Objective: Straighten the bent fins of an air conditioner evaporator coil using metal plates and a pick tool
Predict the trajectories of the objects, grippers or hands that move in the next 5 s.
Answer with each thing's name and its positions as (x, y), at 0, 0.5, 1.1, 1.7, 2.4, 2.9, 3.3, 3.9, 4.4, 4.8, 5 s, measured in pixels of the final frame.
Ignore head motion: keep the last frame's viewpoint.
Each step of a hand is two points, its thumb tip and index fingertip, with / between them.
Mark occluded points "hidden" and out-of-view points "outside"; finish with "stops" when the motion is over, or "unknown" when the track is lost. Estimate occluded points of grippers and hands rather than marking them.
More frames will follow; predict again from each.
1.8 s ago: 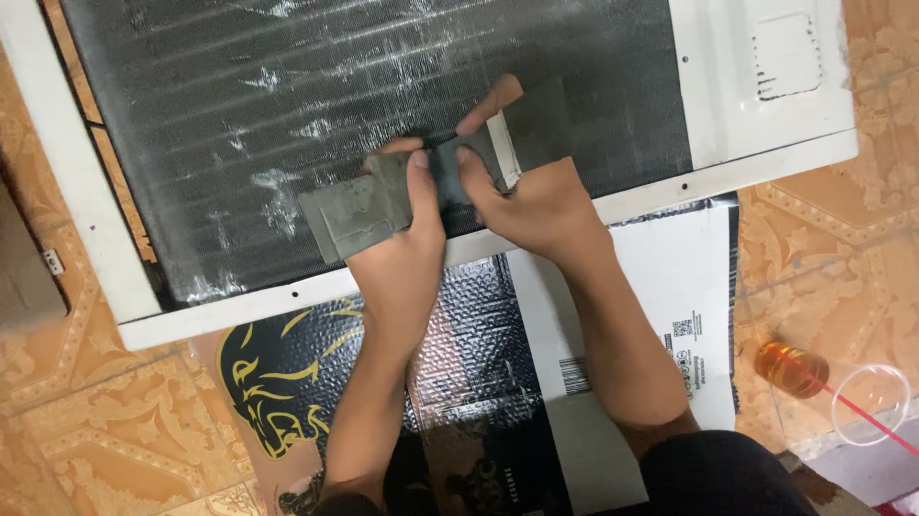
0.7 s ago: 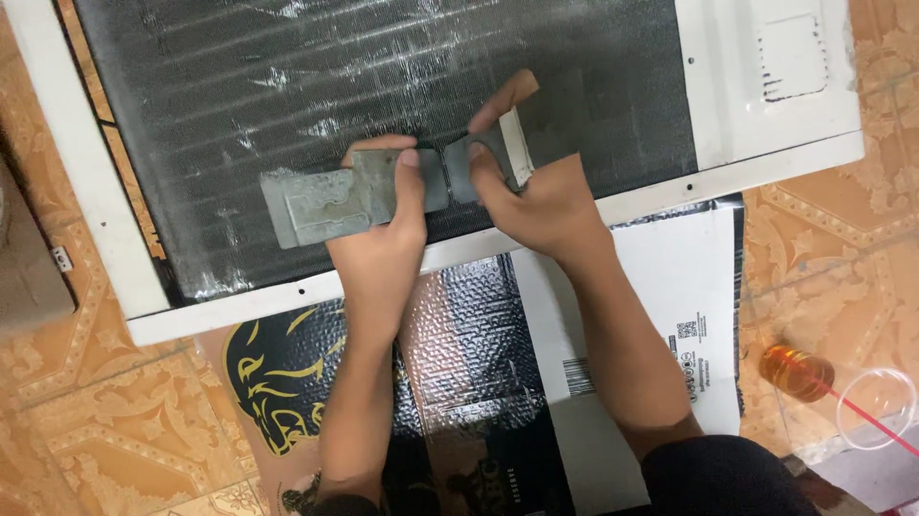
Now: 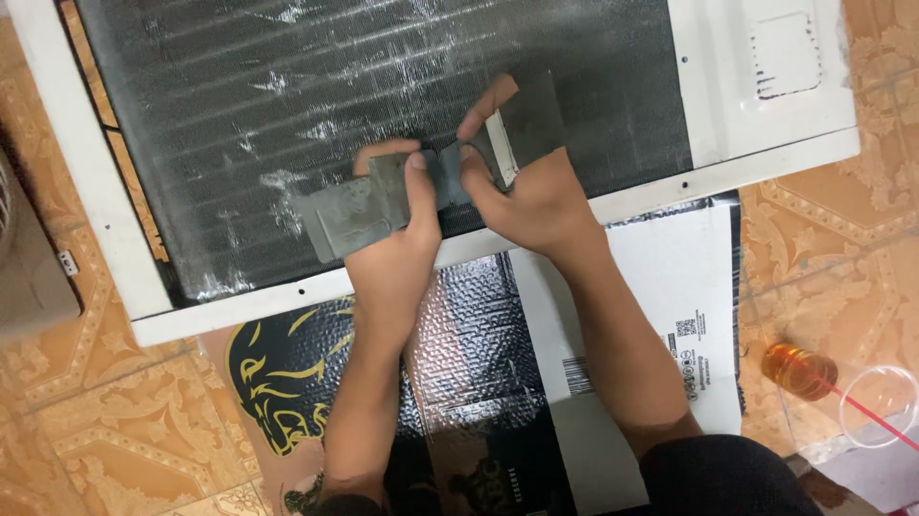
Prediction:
weathered gray stepped metal plate: (369, 205) (324, 211) (356, 202) (357, 206) (376, 200) (336, 211) (357, 206) (360, 206) (370, 204) (323, 217) (343, 203)
dark gray stepped metal plate: (504, 145) (554, 129) (505, 143) (496, 152) (493, 157) (512, 147) (497, 153) (497, 154) (479, 161) (545, 135) (513, 143)
left hand: (412, 156)/(416, 153) (362, 154)/(364, 142) (404, 159)/(407, 149) (402, 156)/(407, 154) (417, 157)/(422, 152) (378, 162)/(384, 154) (401, 160)/(406, 155) (405, 163)/(409, 157) (412, 160)/(413, 157) (358, 163)/(364, 150) (388, 157)/(388, 148)
right hand: (473, 143)/(469, 133) (496, 115)/(518, 115) (475, 141)/(472, 135) (467, 156)/(466, 143) (461, 161)/(464, 149) (483, 141)/(480, 142) (471, 158)/(467, 148) (469, 158)/(465, 148) (457, 166)/(453, 154) (488, 123)/(513, 123) (478, 141)/(483, 140)

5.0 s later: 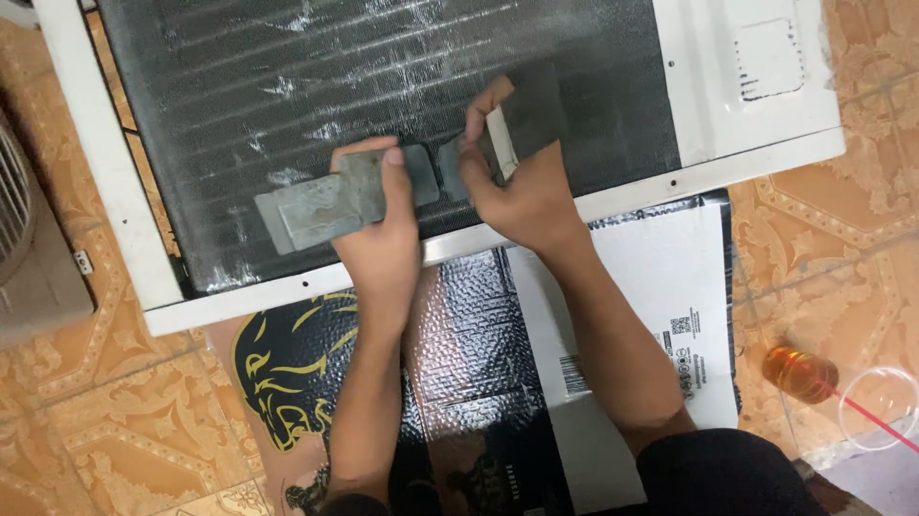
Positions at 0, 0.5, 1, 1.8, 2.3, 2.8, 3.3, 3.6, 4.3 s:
weathered gray stepped metal plate: (345, 198) (367, 197) (293, 225) (145, 271) (171, 251) (180, 245) (181, 243) (179, 241) (185, 235)
dark gray stepped metal plate: (504, 140) (486, 152) (567, 135) (311, 220) (274, 199) (278, 196) (297, 196) (295, 199) (315, 178)
left hand: (388, 155)/(388, 146) (408, 156)/(412, 153) (313, 180)/(313, 165) (206, 232)/(153, 214) (208, 216)/(183, 207) (221, 212)/(196, 201) (227, 212)/(204, 201) (229, 212)/(204, 200) (231, 208)/(224, 185)
right hand: (471, 139)/(476, 137) (465, 156)/(458, 146) (505, 110)/(533, 118) (275, 228)/(303, 203) (261, 194)/(272, 185) (261, 193)/(276, 177) (279, 198)/(285, 173) (268, 212)/(264, 172) (296, 186)/(282, 141)

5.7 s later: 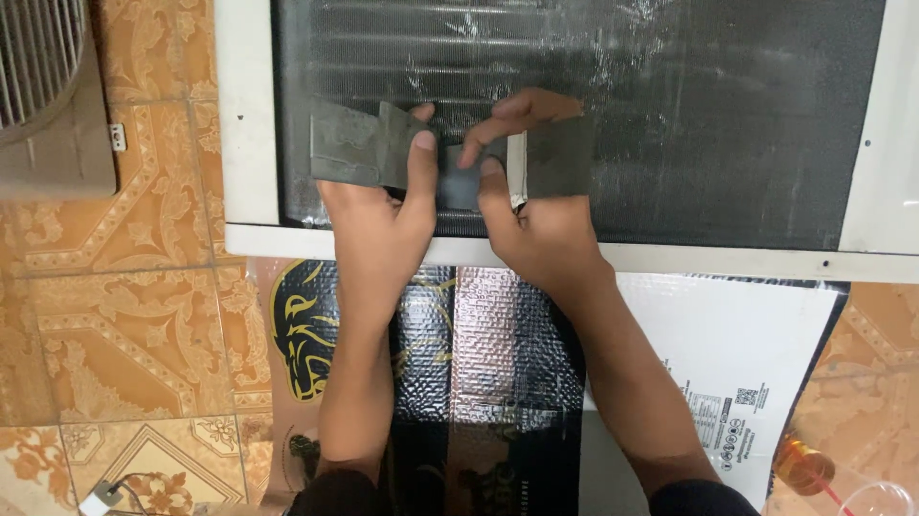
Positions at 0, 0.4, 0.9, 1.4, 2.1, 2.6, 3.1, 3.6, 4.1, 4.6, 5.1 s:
weathered gray stepped metal plate: (378, 145) (371, 147) (366, 144) (298, 148) (363, 147) (363, 156) (366, 162) (373, 162) (365, 156) (360, 153) (260, 171)
dark gray stepped metal plate: (518, 168) (487, 180) (488, 185) (563, 164) (518, 167) (527, 163) (530, 163) (529, 162) (527, 161) (508, 172) (511, 183)
left hand: (423, 137)/(424, 108) (419, 143)/(419, 114) (401, 130)/(410, 117) (357, 126)/(374, 102) (411, 143)/(409, 111) (410, 141)/(408, 113) (414, 139)/(409, 121) (421, 137)/(411, 116) (411, 135)/(407, 117) (407, 132)/(401, 116) (323, 129)/(309, 113)
right hand: (494, 160)/(492, 138) (465, 172)/(458, 165) (463, 153)/(471, 173) (524, 145)/(558, 141) (487, 149)/(503, 143) (499, 142)/(515, 139) (502, 145)/(519, 142) (498, 145)/(519, 143) (501, 135)/(514, 143) (485, 150)/(494, 153) (477, 149)/(484, 158)

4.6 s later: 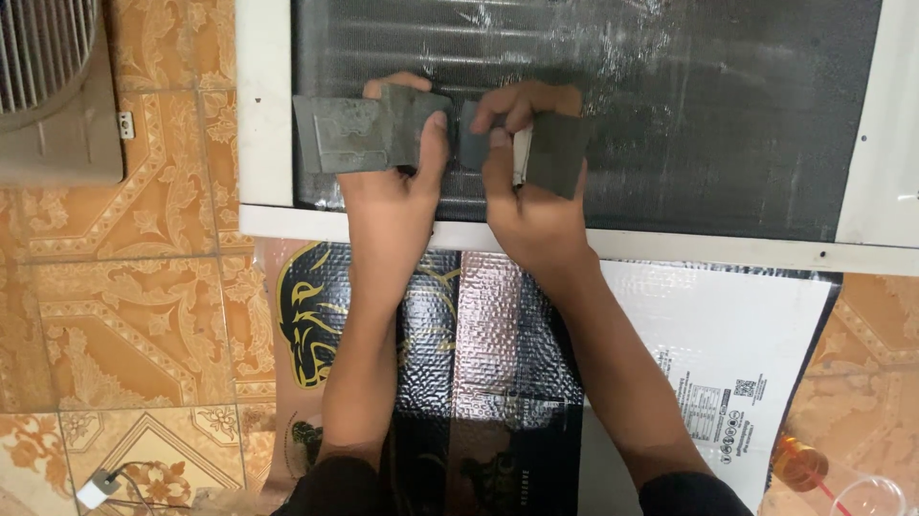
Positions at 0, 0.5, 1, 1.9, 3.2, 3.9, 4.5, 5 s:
weathered gray stepped metal plate: (381, 130) (285, 144) (216, 145) (239, 116) (249, 120) stops
dark gray stepped metal plate: (524, 151) (529, 159) (553, 129) (469, 39) (429, 52) (453, 37) (449, 80) (445, 75)
left hand: (427, 111)/(422, 96) (347, 105)/(334, 89) (267, 101)/(255, 81) (298, 78)/(281, 62) (305, 86)/(290, 68) (306, 84)/(291, 67) (308, 87)/(293, 70) (307, 86)/(286, 66)
right hand: (502, 130)/(512, 131) (497, 125)/(503, 135) (514, 123)/(528, 123) (427, 108)/(436, 35) (412, 99)/(374, 55) (431, 85)/(444, 61) (437, 103)/(439, 94) (430, 116)/(440, 89)

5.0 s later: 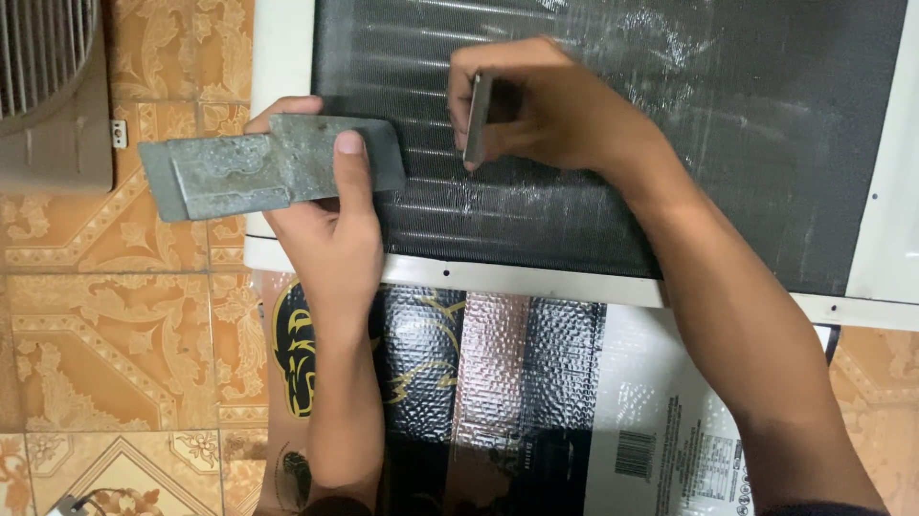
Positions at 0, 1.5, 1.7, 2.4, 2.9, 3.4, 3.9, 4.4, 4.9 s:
dark gray stepped metal plate: (477, 120) (482, 112) (482, 110) (502, 82) (502, 88) (471, 120) (479, 86) (493, 87) (484, 106)
right hand: (457, 160)/(472, 135) (456, 158)/(470, 132) (454, 153)/(469, 136) (464, 136)/(483, 108) (458, 138)/(477, 108) (452, 161)/(466, 135) (450, 141)/(466, 122) (451, 142)/(470, 112) (455, 157)/(468, 122)

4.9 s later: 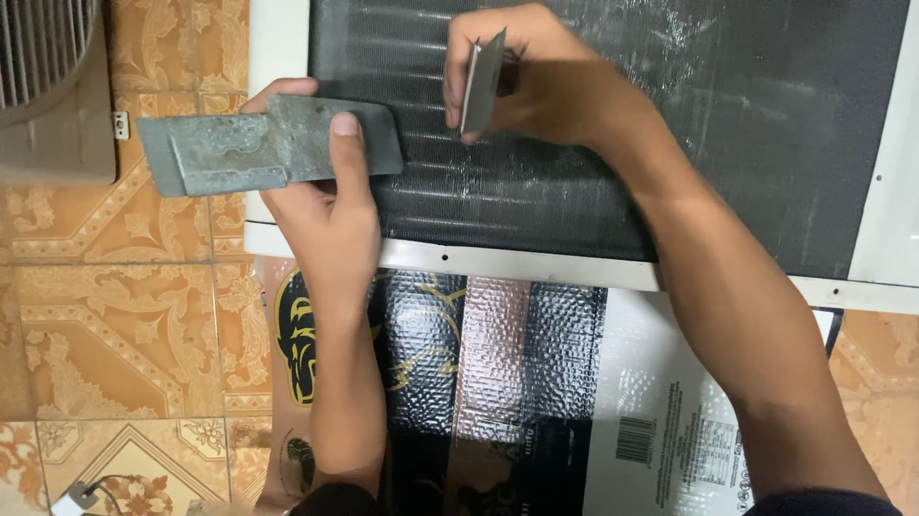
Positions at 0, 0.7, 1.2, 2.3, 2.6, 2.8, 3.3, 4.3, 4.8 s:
dark gray stepped metal plate: (480, 86) (473, 75) (488, 66) (476, 72) (485, 67) (480, 75) (464, 97) (473, 89) (466, 102)
right hand: (451, 139)/(463, 102) (454, 135)/(464, 109) (453, 120)/(464, 86) (443, 135)/(459, 100) (446, 125)/(463, 95) (433, 119)/(455, 96) (436, 141)/(453, 111) (434, 129)/(455, 97) (439, 141)/(456, 108)

